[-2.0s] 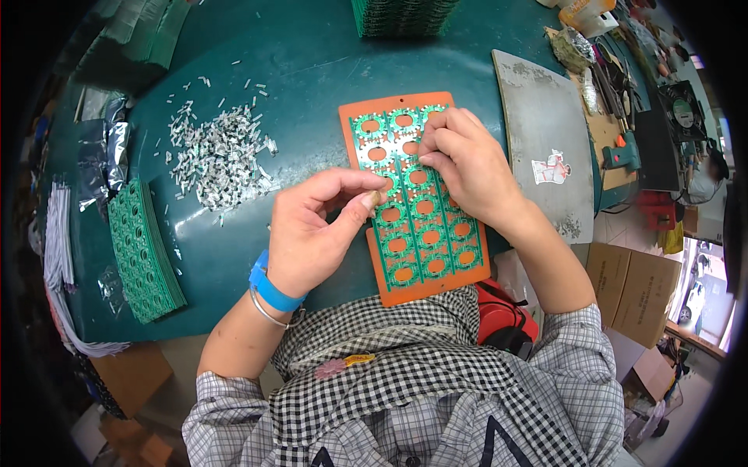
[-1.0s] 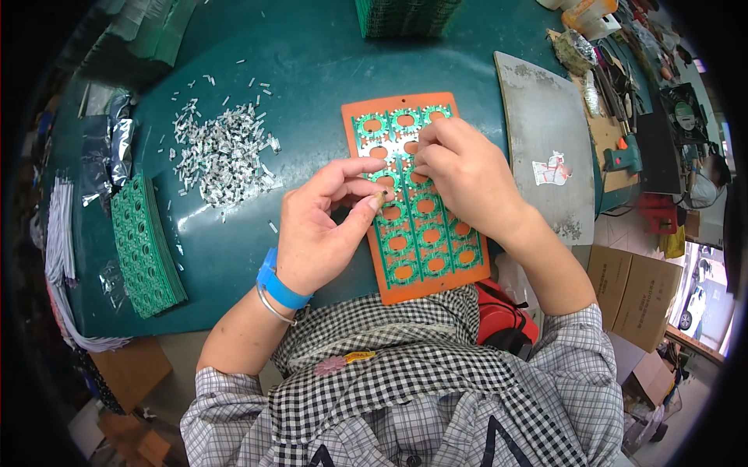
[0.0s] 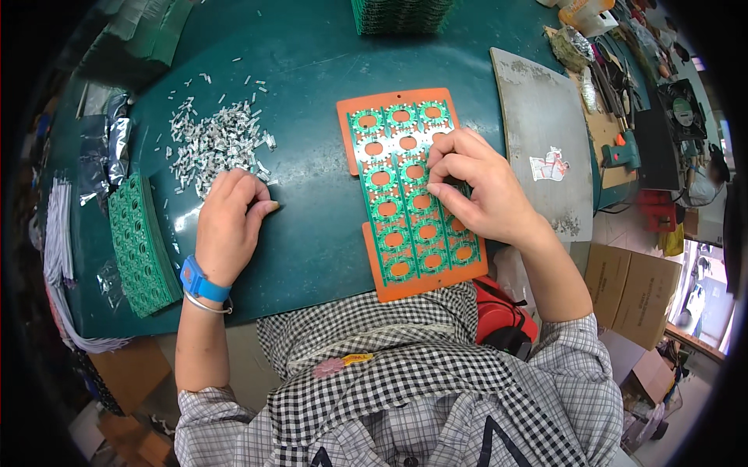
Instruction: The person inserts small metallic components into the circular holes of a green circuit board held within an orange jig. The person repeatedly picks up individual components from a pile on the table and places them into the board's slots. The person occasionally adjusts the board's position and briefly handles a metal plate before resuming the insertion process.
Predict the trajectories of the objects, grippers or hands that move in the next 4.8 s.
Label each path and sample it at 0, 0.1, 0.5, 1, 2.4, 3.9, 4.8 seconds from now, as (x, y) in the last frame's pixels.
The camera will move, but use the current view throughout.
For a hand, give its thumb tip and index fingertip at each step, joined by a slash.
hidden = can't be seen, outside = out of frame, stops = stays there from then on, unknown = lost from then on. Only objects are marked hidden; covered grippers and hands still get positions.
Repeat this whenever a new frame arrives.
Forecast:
left hand: (267, 204)/(260, 198) (267, 201)/(263, 191) (304, 202)/(306, 193) (359, 204)/(355, 181) (249, 159)/(253, 148) (241, 161)/(234, 146) (310, 177)/(317, 165)
right hand: (436, 186)/(443, 183) (436, 185)/(444, 182) (427, 188)/(434, 178) (429, 203)/(432, 186) (446, 218)/(448, 214) (448, 243)/(451, 241) (431, 235)/(439, 223)

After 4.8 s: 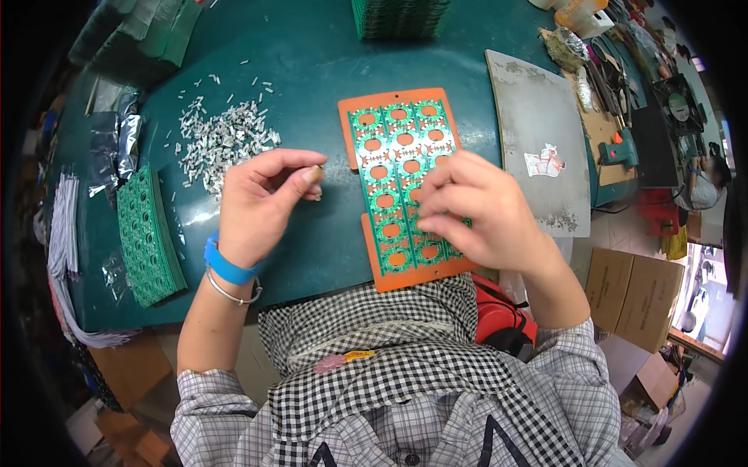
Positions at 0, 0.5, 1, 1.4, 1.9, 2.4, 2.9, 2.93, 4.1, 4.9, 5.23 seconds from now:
handful of small metallic components: (317, 175) (359, 164) (363, 168) (364, 192) (320, 160) (326, 166) (331, 166) (332, 166) (344, 168) (325, 162) (322, 162)
left hand: (312, 171)/(319, 160) (348, 164)/(353, 156) (350, 176)/(359, 165) (358, 187)/(373, 185) (315, 151)/(323, 157) (321, 160)/(323, 160) (322, 165)/(325, 149) (322, 165)/(325, 148) (338, 170)/(355, 140) (319, 157)/(329, 149) (316, 160)/(324, 152)
right hand: (426, 226)/(433, 213) (367, 168)/(367, 152) (373, 163)/(375, 154) (399, 161)/(404, 153) (435, 99)/(440, 101) (433, 98)/(440, 100) (429, 105)/(433, 99) (430, 107)/(432, 99) (367, 181)/(366, 167) (450, 122)/(451, 121) (443, 124)/(446, 123)

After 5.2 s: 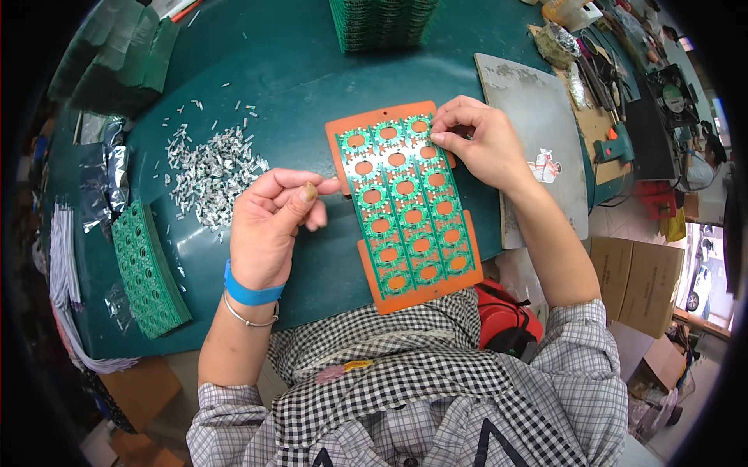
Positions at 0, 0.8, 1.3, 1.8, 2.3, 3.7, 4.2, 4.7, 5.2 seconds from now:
handful of small metallic components: (313, 189) (323, 191) (380, 221) hidden hidden hidden hidden hidden hidden
left hand: (307, 188)/(314, 179) (311, 191)/(310, 176) (366, 221)/(362, 200) (350, 215)/(350, 194) (258, 170)/(255, 167) (259, 169)/(254, 168) (297, 205)/(303, 187) (374, 256)/(373, 212) (254, 191)/(247, 179)
right hand: (434, 135)/(437, 135) (436, 139)/(433, 134) (387, 238)/(394, 223) (420, 194)/(425, 184) (447, 161)/(448, 156) (439, 160)/(442, 156) (439, 167)/(440, 162) (395, 243)/(396, 229) (457, 190)/(466, 186)

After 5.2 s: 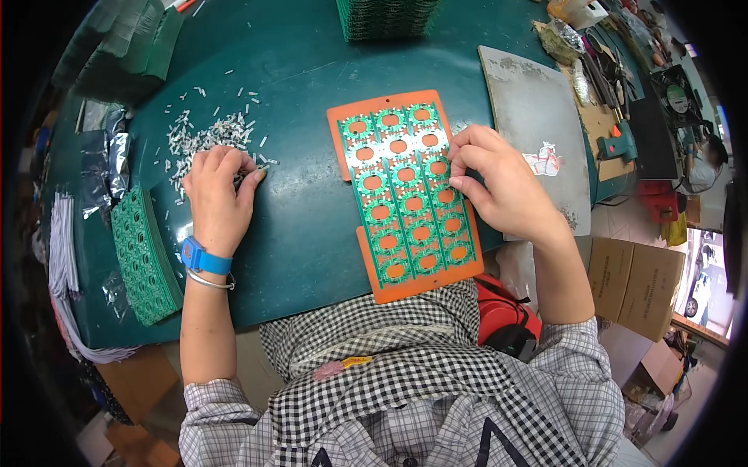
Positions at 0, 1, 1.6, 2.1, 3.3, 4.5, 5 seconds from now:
left hand: (255, 177)/(248, 165) (267, 171)/(270, 172) (361, 207)/(368, 204) (361, 192)/(393, 189) (329, 181)/(338, 176) (392, 242)/(410, 196) (346, 236)/(349, 222)
right hand: (459, 180)/(468, 176) (450, 187)/(451, 174) (381, 216)/(388, 200) (389, 203)/(393, 197) (460, 210)/(468, 206) (415, 235)/(425, 230) (473, 236)/(479, 232)

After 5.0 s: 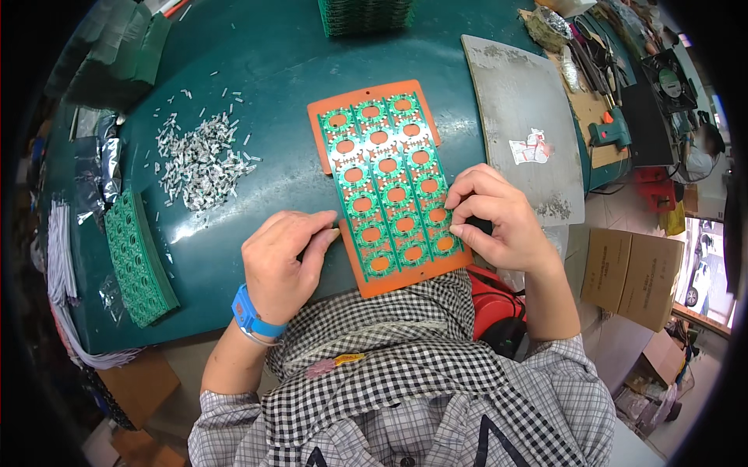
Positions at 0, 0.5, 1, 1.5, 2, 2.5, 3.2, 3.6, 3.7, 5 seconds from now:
green circuit board panel: (393, 181) (393, 181) (393, 181) (393, 181) (393, 181) (393, 181) (393, 181) (388, 183) (391, 181) outside
gray metal plate with sticker: (527, 127) (527, 127) (526, 130) (525, 135) (392, 185) (389, 187) (522, 140) (534, 120) stops
left hand: (329, 231)/(331, 216) (317, 227)/(320, 217) (319, 232)/(319, 219) (329, 226)/(326, 200) (319, 217)/(290, 169) (329, 223)/(292, 166) (325, 220)/(320, 186) (334, 219)/(330, 209) (337, 217)/(332, 208) outside
right hand: (460, 226)/(466, 221) (455, 229)/(461, 224) (574, 162)/(583, 152) (588, 177)/(578, 160) (483, 206)/(493, 173) (465, 164)/(471, 134) (581, 146)/(574, 127) (507, 166)/(503, 153) (467, 185)/(465, 175) outside

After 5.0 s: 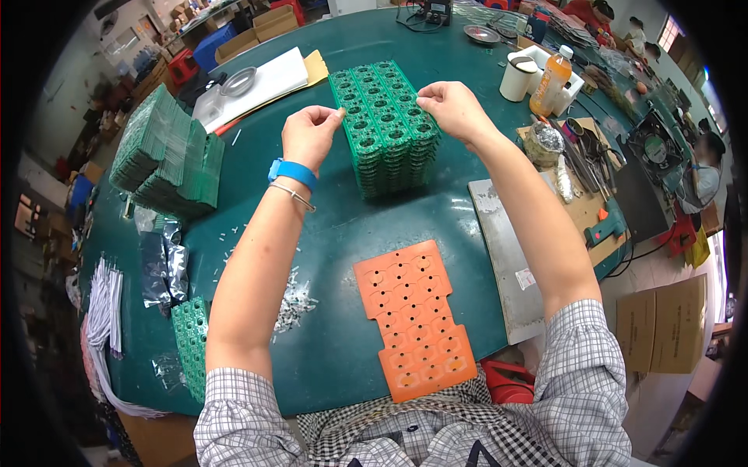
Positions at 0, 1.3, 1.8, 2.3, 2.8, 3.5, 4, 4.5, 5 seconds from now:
green circuit board panel: (383, 107) (373, 133) (373, 133) (373, 133) (373, 133) (373, 133) (373, 133) hidden hidden
green circuit board panel: (193, 344) (187, 321) (433, 299) (421, 315) (418, 322) stops
left hand: (343, 111)/(338, 118) (174, 354)/(177, 356) (293, 303)/(275, 279) (258, 277)/(256, 269) (316, 298)/(319, 295) (367, 321)/(375, 313) (296, 284)/(290, 276) (294, 279)/(297, 274) (320, 296)/(326, 301)
right hand: (418, 101)/(419, 96) (402, 333)/(390, 314) (454, 291)/(458, 243) (441, 301)/(439, 256) (394, 316)/(383, 279) (377, 311)/(376, 304) (389, 262)/(391, 257) unknown

